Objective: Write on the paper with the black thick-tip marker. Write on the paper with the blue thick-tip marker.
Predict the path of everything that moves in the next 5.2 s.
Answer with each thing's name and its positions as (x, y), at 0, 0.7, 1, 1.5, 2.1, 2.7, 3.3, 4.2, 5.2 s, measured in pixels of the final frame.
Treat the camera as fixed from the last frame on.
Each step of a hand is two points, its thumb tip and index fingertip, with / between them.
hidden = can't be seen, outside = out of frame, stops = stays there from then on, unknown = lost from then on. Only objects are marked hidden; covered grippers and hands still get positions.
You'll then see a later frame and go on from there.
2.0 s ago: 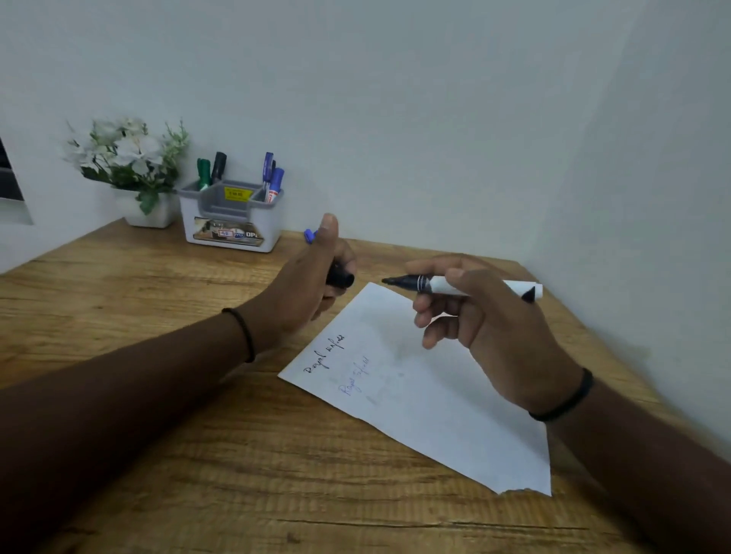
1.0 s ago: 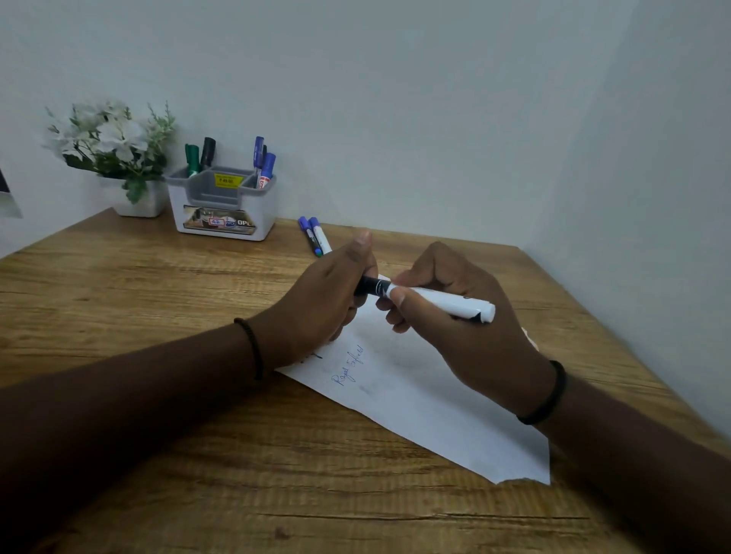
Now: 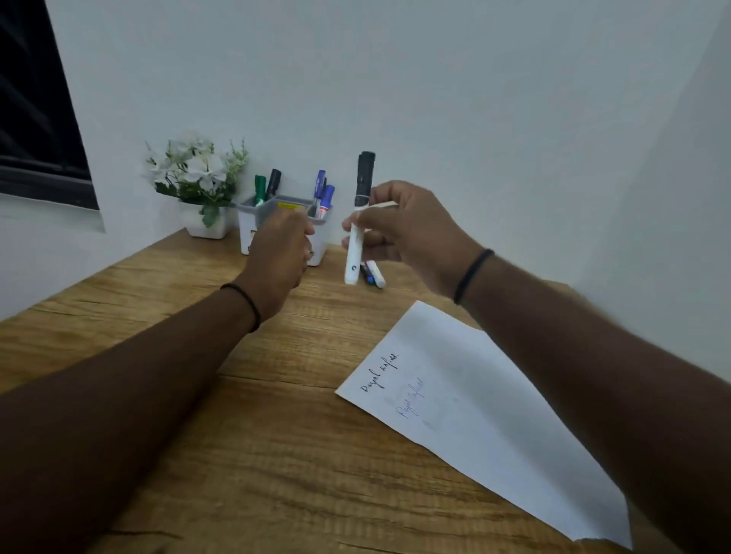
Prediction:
black marker with white barrel: (358, 228) (318, 192) (315, 205) stops
black marker cap: (365, 174) (330, 157) (319, 194) stops
blue marker with white barrel: (376, 273) (376, 273) (376, 273) (376, 273) (384, 224) (449, 324) (486, 348) (525, 333) (490, 320)
blue marker cap: (363, 250) (363, 250) (363, 250) (363, 250) (369, 209) (416, 313) (408, 318) (397, 326) (397, 334)
left hand: (302, 220)/(311, 232) (281, 223)/(289, 234) (285, 226)/(293, 238) (298, 233)/(300, 245) (322, 232)/(321, 234) (421, 283)/(398, 317) (382, 242)/(367, 290) (433, 313)/(386, 334) (422, 332)/(381, 333)
right hand: (356, 222)/(361, 212) (322, 176)/(333, 151) (321, 183)/(321, 185) (361, 243)/(375, 245) (380, 220)/(383, 230) (426, 319)/(439, 335) (455, 314)/(452, 343) (488, 334)/(465, 346) (450, 346)/(463, 346)

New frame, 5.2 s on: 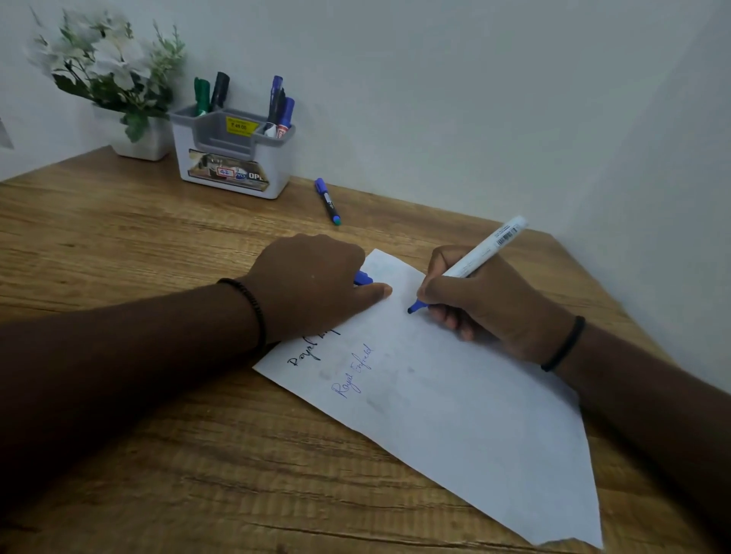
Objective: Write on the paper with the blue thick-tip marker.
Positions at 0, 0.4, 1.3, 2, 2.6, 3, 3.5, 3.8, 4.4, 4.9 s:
blue marker with white barrel: (468, 264) (467, 267) (473, 261) (477, 258) (480, 252) (486, 259) (483, 256) (480, 256) (485, 251) (486, 247)
right hand: (420, 294)/(434, 294) (419, 299)/(443, 296) (427, 290)/(447, 291) (429, 285)/(448, 285) (432, 276)/(447, 279) (438, 269)/(442, 271) (439, 279)/(458, 280) (433, 276)/(451, 279) (439, 270)/(448, 272) (441, 266)/(449, 270)

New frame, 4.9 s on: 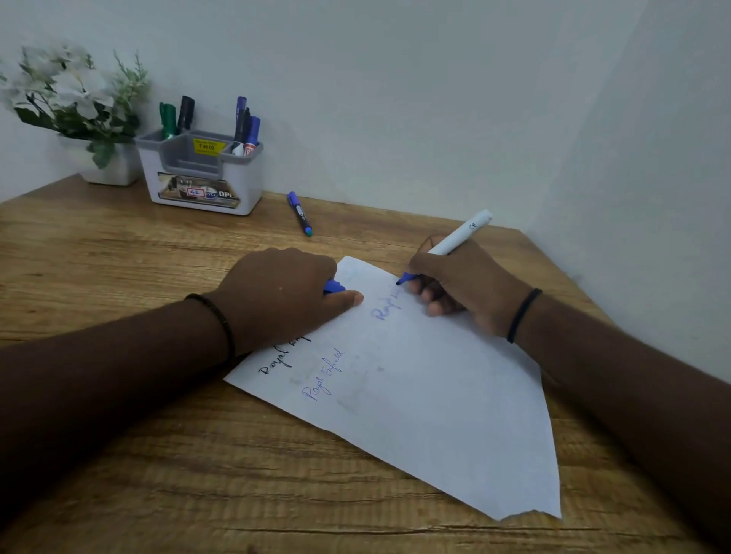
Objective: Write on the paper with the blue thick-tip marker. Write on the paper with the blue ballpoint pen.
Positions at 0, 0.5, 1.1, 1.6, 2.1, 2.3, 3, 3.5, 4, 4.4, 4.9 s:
blue marker with white barrel: (445, 247) (446, 248) (428, 240) (404, 243) (271, 202) (171, 112) (154, 131) stops
blue marker cap: (333, 287) (334, 286) (315, 241) (333, 247) (233, 155) (156, 29) (154, 108) stops
blue pen with dark barrel: (300, 214) (300, 214) (300, 214) (300, 214) (300, 214) (300, 214) (300, 214) (300, 214) (313, 180) (394, 255) (443, 308)
slim blue pen cap: (292, 199) (292, 199) (292, 199) (292, 199) (292, 199) (292, 199) (292, 199) (292, 199) (295, 178) (358, 253) (356, 255)
left hand: (362, 286)/(317, 287) (363, 286)/(317, 289) (310, 171)/(318, 255) (336, 180)/(336, 260) (240, 72)/(248, 135) (25, 11)/(100, 85) (124, 139)/(144, 167) (231, 161)/(236, 186) (281, 187)/(280, 159) (367, 214)/(344, 265) (351, 217)/(334, 262)
right hand: (409, 268)/(416, 271) (410, 272)/(421, 275) (409, 235)/(407, 245) (364, 236)/(380, 253) (262, 186)/(254, 181) (181, 108)/(184, 100) (154, 93)/(157, 97) (288, 136)/(302, 155) (326, 179)/(324, 179) (366, 250)/(389, 268) (426, 268)/(388, 237)

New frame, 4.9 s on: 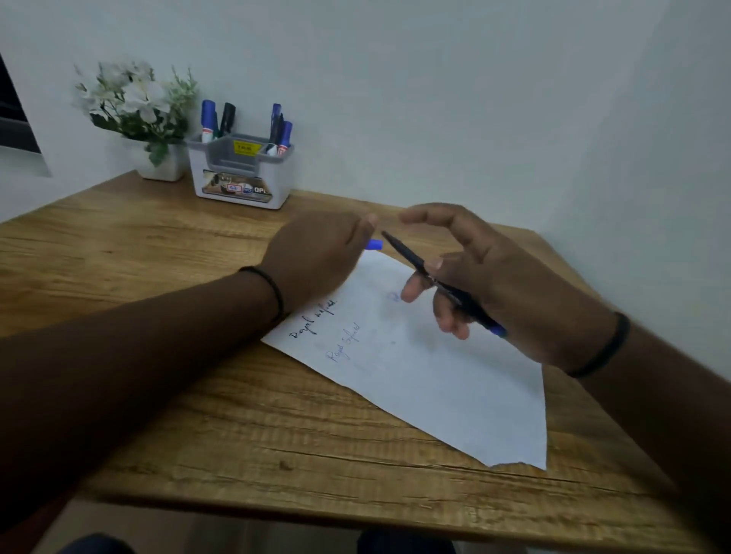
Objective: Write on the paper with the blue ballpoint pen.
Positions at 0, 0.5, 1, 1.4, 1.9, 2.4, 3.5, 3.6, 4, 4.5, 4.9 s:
blue pen with dark barrel: (445, 286) (449, 309) (461, 325) (460, 325) (462, 327) (464, 326) (459, 321) (466, 317) stops
slim blue pen cap: (373, 244) (380, 280) stops
left hand: (371, 210)/(354, 249) (386, 254)/(355, 275) stops
right hand: (434, 253)/(401, 225) (417, 268)/(397, 336) (387, 367)/(388, 363) (386, 361)/(394, 371) (391, 361)/(396, 369) (392, 360)/(396, 369) (387, 351)/(395, 360) (397, 349)/(403, 359) (402, 344)/(408, 354) stops

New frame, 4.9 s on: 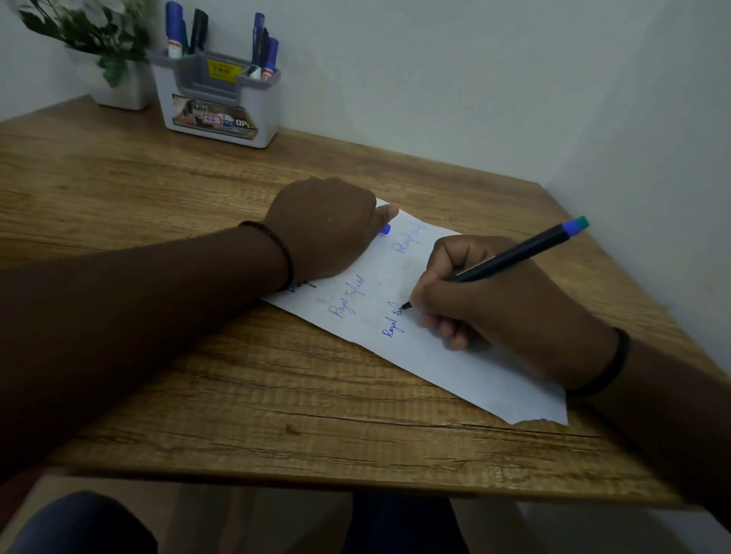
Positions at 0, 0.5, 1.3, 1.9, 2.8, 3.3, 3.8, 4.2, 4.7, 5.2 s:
blue pen with dark barrel: (496, 264) (496, 259) (492, 251) (515, 206) (499, 208) (477, 209) (424, 204) (398, 203) (264, 70) outside
slim blue pen cap: (385, 230) (384, 229) (384, 231) (374, 192) (389, 198) (413, 195) (384, 193) (363, 163) (265, 6) outside
left hand: (397, 200)/(354, 223) (397, 200)/(355, 224) (396, 201)/(359, 221) (362, 158)/(358, 201) (375, 161)/(373, 206) (400, 149)/(375, 204) (373, 143)/(347, 195) (382, 116)/(358, 140) outside/(177, 30) (150, 92)/(177, 110)
right hand: (413, 294)/(422, 305) (415, 290)/(427, 300) (419, 280)/(424, 290) (471, 197)/(456, 203) (455, 198)/(452, 208) (438, 191)/(427, 187) (440, 204)/(441, 215) (410, 210)/(410, 209) (262, 84)/(264, 19) outside

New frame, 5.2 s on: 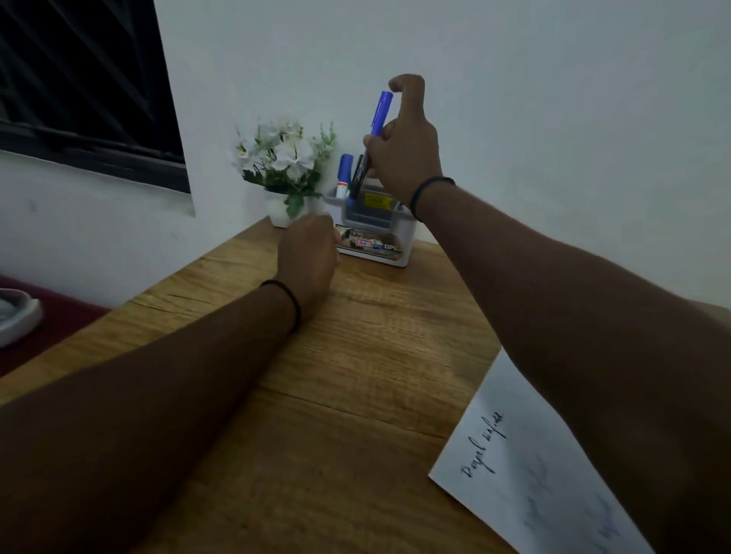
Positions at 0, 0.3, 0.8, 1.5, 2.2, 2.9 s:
blue pen with dark barrel: (369, 151) (351, 139) (341, 184) stops
slim blue pen cap: (382, 113) (359, 105) (345, 157) stops
white sheet of paper: (560, 474) (560, 474) (560, 474) (580, 449) (514, 326) (512, 306)
left hand: (325, 232)/(342, 245) (323, 231)/(340, 243) (335, 220)/(337, 242) (555, 497)/(506, 400) (540, 323)/(512, 313) (545, 286)/(516, 257)
right hand: (375, 139)/(391, 96) (354, 128)/(367, 91) (355, 160)/(353, 129) (567, 368)/(553, 372) (555, 311)/(561, 309) (561, 299)/(573, 292)

